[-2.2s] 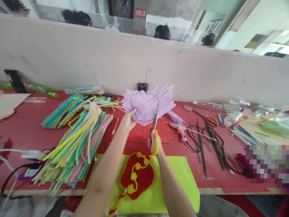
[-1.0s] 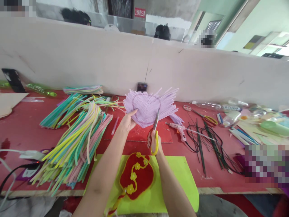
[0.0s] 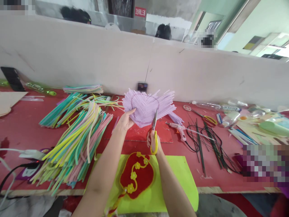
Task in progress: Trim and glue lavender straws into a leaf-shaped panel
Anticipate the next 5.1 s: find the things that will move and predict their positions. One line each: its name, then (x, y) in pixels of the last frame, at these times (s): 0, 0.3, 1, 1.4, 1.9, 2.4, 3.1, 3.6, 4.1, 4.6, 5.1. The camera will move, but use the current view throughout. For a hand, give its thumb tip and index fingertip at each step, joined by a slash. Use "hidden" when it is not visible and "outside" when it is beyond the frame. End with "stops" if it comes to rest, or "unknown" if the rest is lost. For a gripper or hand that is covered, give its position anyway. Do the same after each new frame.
lavender pipe-cleaner panel: (146, 108) (149, 110) (150, 110) (151, 110) (149, 110) (145, 109) (151, 112) (144, 116) stops
left hand: (136, 109)/(137, 104) (139, 110)/(140, 105) (140, 111)/(141, 106) (142, 112)/(142, 106) (139, 111)/(140, 105) (134, 109)/(135, 104) (136, 111)/(139, 108) (131, 109)/(131, 107) (132, 110)/(131, 108) (134, 111)/(133, 109) (132, 108)/(130, 105)

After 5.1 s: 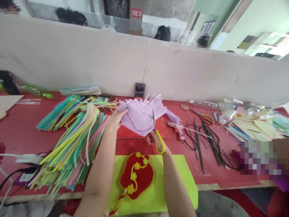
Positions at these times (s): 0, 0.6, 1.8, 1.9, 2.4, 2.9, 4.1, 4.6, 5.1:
lavender pipe-cleaner panel: (142, 116) (143, 115) (147, 116) stops
left hand: (130, 109)/(128, 106) (131, 111)/(130, 108) (134, 113)/(133, 111) (134, 113)/(134, 111) (136, 113)/(135, 110) (137, 115)/(134, 113) (138, 113)/(136, 110) (137, 113)/(135, 110) (136, 112)/(134, 109)

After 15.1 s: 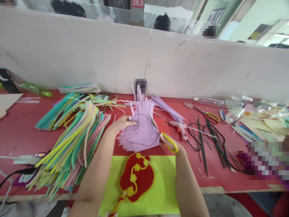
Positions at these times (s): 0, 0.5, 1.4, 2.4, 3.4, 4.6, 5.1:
left hand: (138, 124)/(137, 123) (138, 124)/(137, 123) (138, 124)/(136, 123) (137, 124)/(136, 123) (138, 124)/(137, 123) (135, 124)/(134, 124) (125, 106)/(135, 118)
right hand: (160, 135)/(162, 145) (160, 135)/(162, 144) (159, 135)/(163, 142) (158, 136)/(161, 143) (157, 134)/(160, 142) (156, 139)/(161, 143) (159, 131)/(163, 139)

